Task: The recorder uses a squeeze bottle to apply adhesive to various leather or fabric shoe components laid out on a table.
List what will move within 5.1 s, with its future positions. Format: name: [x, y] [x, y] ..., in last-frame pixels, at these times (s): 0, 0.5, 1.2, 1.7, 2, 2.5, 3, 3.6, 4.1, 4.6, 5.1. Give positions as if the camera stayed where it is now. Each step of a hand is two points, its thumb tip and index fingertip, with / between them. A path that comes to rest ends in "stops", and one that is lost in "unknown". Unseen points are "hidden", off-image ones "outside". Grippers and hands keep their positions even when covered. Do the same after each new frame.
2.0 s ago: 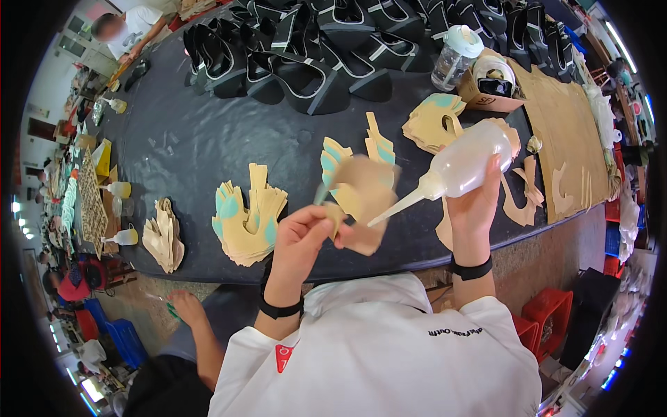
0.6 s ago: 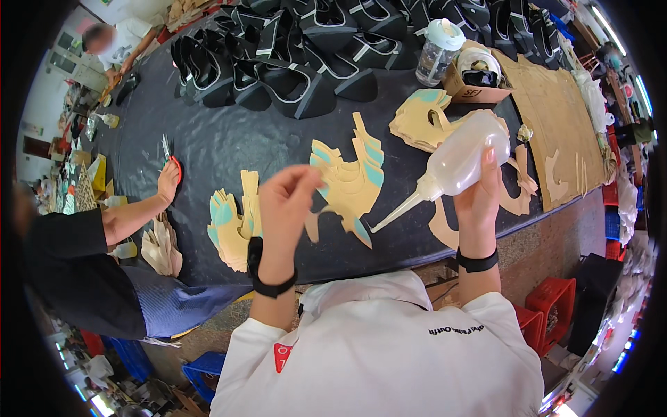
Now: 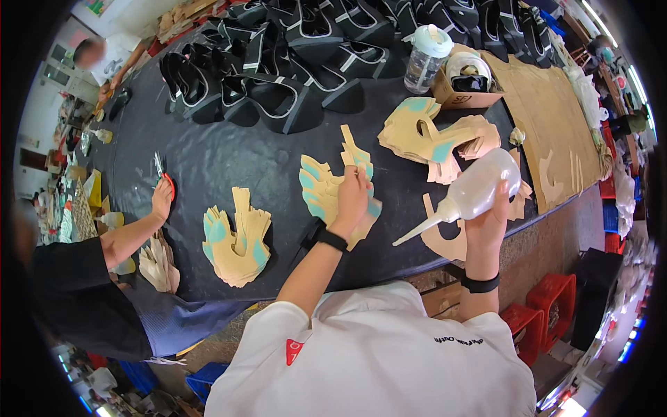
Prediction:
translucent glue squeeze bottle: [479, 188] [457, 178] [431, 172] [457, 171] [457, 177] [469, 178] [482, 189] [451, 181] [447, 172] [451, 180] [450, 181]
tan shoe piece with teal patches: [239, 265] [233, 259] [188, 248] [343, 282] [325, 283] [303, 230] [336, 216] [342, 230] stops
tan shoe piece with teal patches: hidden hidden hidden hidden hidden hidden [236, 266] [233, 265] [286, 299] [321, 282] [294, 291]
left hand: [364, 173]/[363, 172] [261, 224]/[255, 221] [177, 233]/[184, 228] [340, 239]/[341, 235] [343, 239]/[346, 235] [304, 179]/[306, 177] [372, 182]/[366, 182] [259, 233]/[253, 231] [306, 251]/[306, 247] [329, 255]/[328, 250] [318, 232]/[318, 229]
right hand: [507, 182]/[492, 164] [488, 170]/[473, 152] [464, 166]/[444, 144] [484, 167]/[476, 147] [482, 170]/[474, 150] [500, 172]/[487, 151] [508, 187]/[497, 167] [480, 171]/[463, 154] [484, 169]/[465, 141] [485, 176]/[471, 148] [477, 175]/[464, 151]

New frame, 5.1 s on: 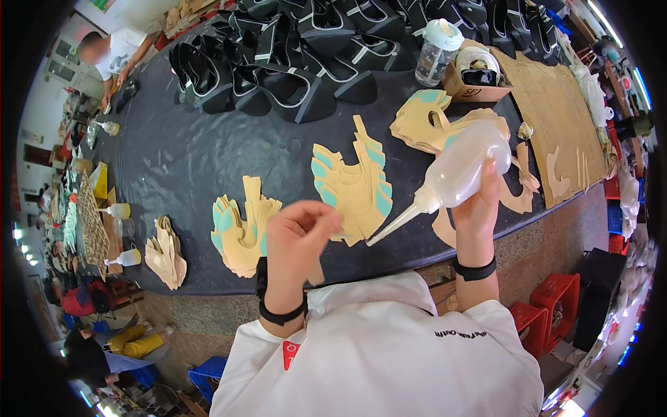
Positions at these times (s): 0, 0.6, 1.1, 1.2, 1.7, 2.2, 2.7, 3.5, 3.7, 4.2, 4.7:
translucent glue squeeze bottle: [464, 167] [488, 182] [471, 176] [460, 173] [447, 173] [454, 169] [471, 168] [472, 174] [473, 168] [487, 169] [487, 170]
tan shoe piece with teal patches: [318, 267] [353, 210] [355, 228] [355, 228] [355, 228] [355, 228] [355, 228] [355, 228] [355, 228] [355, 228] hidden
tan shoe piece with teal patches: hidden [245, 256] [241, 253] [235, 253] [242, 237] [250, 229] [352, 252] [370, 251] [372, 251] [325, 215] [350, 239]
left hand: [335, 214]/[335, 212] [385, 183]/[383, 183] [269, 218]/[261, 215] [258, 215]/[255, 217] [219, 203]/[218, 199] [216, 200]/[231, 204] [352, 230]/[355, 228] unknown
right hand: [490, 160]/[477, 138] [517, 176]/[501, 157] [497, 166]/[478, 150] [487, 164]/[467, 147] [478, 162]/[458, 144] [485, 160]/[463, 139] [497, 164]/[485, 144] [501, 167]/[485, 146] [500, 164]/[485, 144] [516, 169]/[503, 149] [518, 171]/[503, 152]

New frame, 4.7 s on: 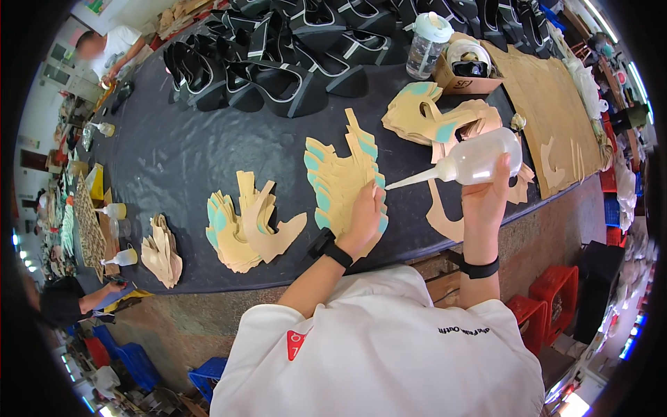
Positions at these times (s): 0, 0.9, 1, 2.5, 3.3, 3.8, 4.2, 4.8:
translucent glue squeeze bottle: [480, 157] [461, 154] [461, 155] [459, 160] [481, 175] [464, 159] [465, 151] [463, 151]
tan shoe piece with teal patches: [269, 239] [270, 220] [273, 211] [294, 245] [358, 247] stops
tan shoe piece with teal patches: hidden hidden hidden [254, 212] [254, 212] [296, 204] [322, 249] [323, 251]
left hand: [376, 191]/[374, 186] [264, 188]/[269, 183] [268, 191]/[274, 187] [314, 200]/[321, 198] [364, 196]/[355, 184] [293, 175]/[297, 168] [344, 210]/[349, 203] [349, 216]/[355, 210]
right hand: [511, 157]/[495, 140] [493, 149]/[473, 132] [492, 148]/[472, 131] [482, 152]/[469, 135] [508, 170]/[493, 153] [490, 152]/[473, 136] [493, 147]/[480, 130] unknown

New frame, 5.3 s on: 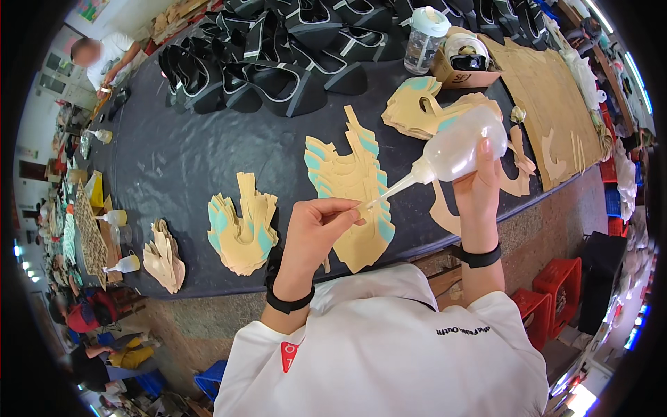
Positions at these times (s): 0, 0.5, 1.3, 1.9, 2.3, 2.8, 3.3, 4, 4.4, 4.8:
translucent glue squeeze bottle: [463, 145] [442, 140] [521, 164] [499, 160] [484, 158] [477, 159] [458, 159] [468, 166] [468, 166] [489, 174]
tan shoe piece with teal patches: [329, 249] [317, 241] [341, 250] [353, 252] [353, 252] [353, 252] [353, 252] hidden hidden hidden
tan shoe piece with teal patches: hidden hidden hidden [239, 255] [231, 251] [186, 257] [336, 304] [337, 273] [312, 256] [341, 253]
left hand: [353, 212]/[358, 206] [344, 201]/[347, 196] [371, 225]/[371, 221] [284, 204]/[288, 216] [255, 215]/[250, 215] [152, 252]/[152, 245] [332, 231]/[338, 226] [342, 231]/[347, 225] [323, 212]/[328, 207] [377, 232]/[376, 231]
right hand: [486, 140]/[475, 124] [465, 133]/[455, 118] [540, 168]/[520, 146] [516, 160]/[496, 144] [506, 155]/[483, 138] [504, 157]/[480, 135] [482, 154]/[472, 130] [492, 162]/[481, 136] [494, 163]/[478, 139] [515, 172]/[499, 152]

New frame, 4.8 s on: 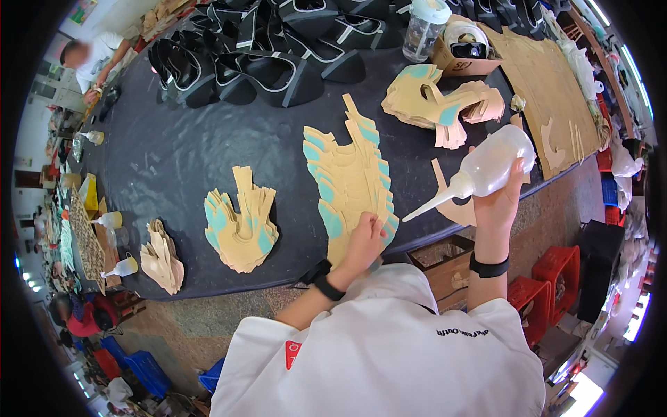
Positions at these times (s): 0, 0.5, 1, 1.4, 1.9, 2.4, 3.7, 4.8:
translucent glue squeeze bottle: [495, 163] [495, 170] [476, 162] [475, 162] [470, 165] [471, 165] [484, 179] [447, 166]
tan shoe piece with teal patches: hidden [236, 251] [230, 251] [189, 256] [334, 285] [335, 273] [292, 165] [299, 170]
left hand: [380, 223]/[379, 222] [296, 197]/[280, 189] [250, 207]/[251, 202] [154, 241]/[164, 236] [341, 234]/[344, 234] [363, 245]/[365, 245] [318, 113]/[319, 122] [239, 207]/[240, 211]
right hand: [522, 161]/[504, 140] [524, 167]/[507, 149] [505, 158]/[484, 137] [506, 159]/[486, 138] [499, 163]/[479, 143] [500, 162]/[483, 138] [508, 174]/[492, 159] [472, 155]/[455, 141]

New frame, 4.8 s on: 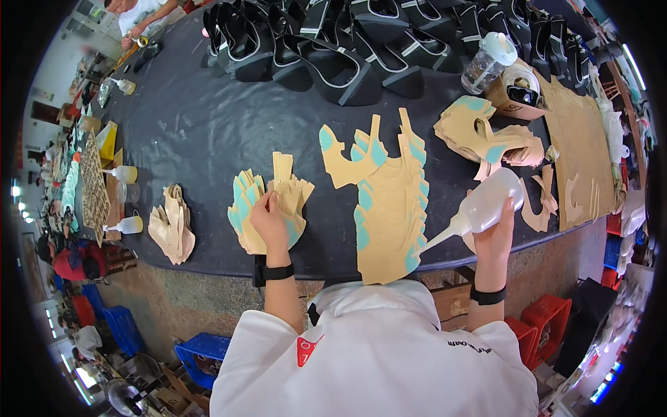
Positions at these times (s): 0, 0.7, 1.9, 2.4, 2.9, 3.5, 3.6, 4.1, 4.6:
translucent glue squeeze bottle: [488, 202] [494, 196] [500, 196] [500, 197] [511, 187] [525, 202] [524, 203] [512, 206] [504, 213]
tan shoe piece with teal patches: [257, 232] [237, 254] [353, 277] [351, 275] [371, 258] [321, 250] [333, 257] [333, 239] [293, 231]
left hand: [272, 193]/[272, 197] [216, 211]/[222, 210] [388, 252]/[392, 250] [386, 250]/[391, 250] [375, 233]/[383, 237] [281, 172]/[281, 177] [287, 175]/[285, 179] [286, 154]/[286, 167] [253, 190]/[261, 188]
right hand: [514, 198]/[499, 181] [520, 194]/[503, 173] [523, 191]/[511, 171] [523, 191]/[509, 170] [535, 187]/[524, 167] [551, 200]/[540, 176] [546, 200]/[537, 179] [517, 203]/[529, 184] [513, 215]/[521, 192]

